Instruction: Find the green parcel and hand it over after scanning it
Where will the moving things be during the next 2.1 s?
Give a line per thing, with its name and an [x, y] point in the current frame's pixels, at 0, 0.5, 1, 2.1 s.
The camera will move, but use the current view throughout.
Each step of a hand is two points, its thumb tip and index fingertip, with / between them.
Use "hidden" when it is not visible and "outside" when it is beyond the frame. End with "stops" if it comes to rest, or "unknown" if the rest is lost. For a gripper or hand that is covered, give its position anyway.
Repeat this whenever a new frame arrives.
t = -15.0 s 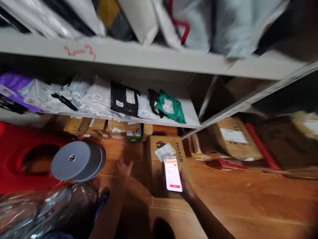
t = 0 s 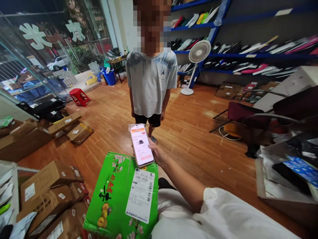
smartphone: [142, 145] [166, 109] [162, 96] [150, 82]
green parcel box: hidden [140, 138] [139, 117] [115, 63]
right hand: [147, 146]/[140, 136] [170, 106]/[166, 105] [166, 94]/[163, 94] [153, 79]/[150, 82]

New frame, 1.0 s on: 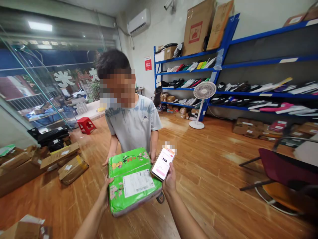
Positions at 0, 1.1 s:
smartphone: [163, 163] [151, 128]
green parcel box: [132, 181] [115, 108]
left hand: [115, 176]/[117, 171] [151, 122]/[150, 123]
right hand: [168, 161]/[164, 157] [155, 125]/[152, 127]

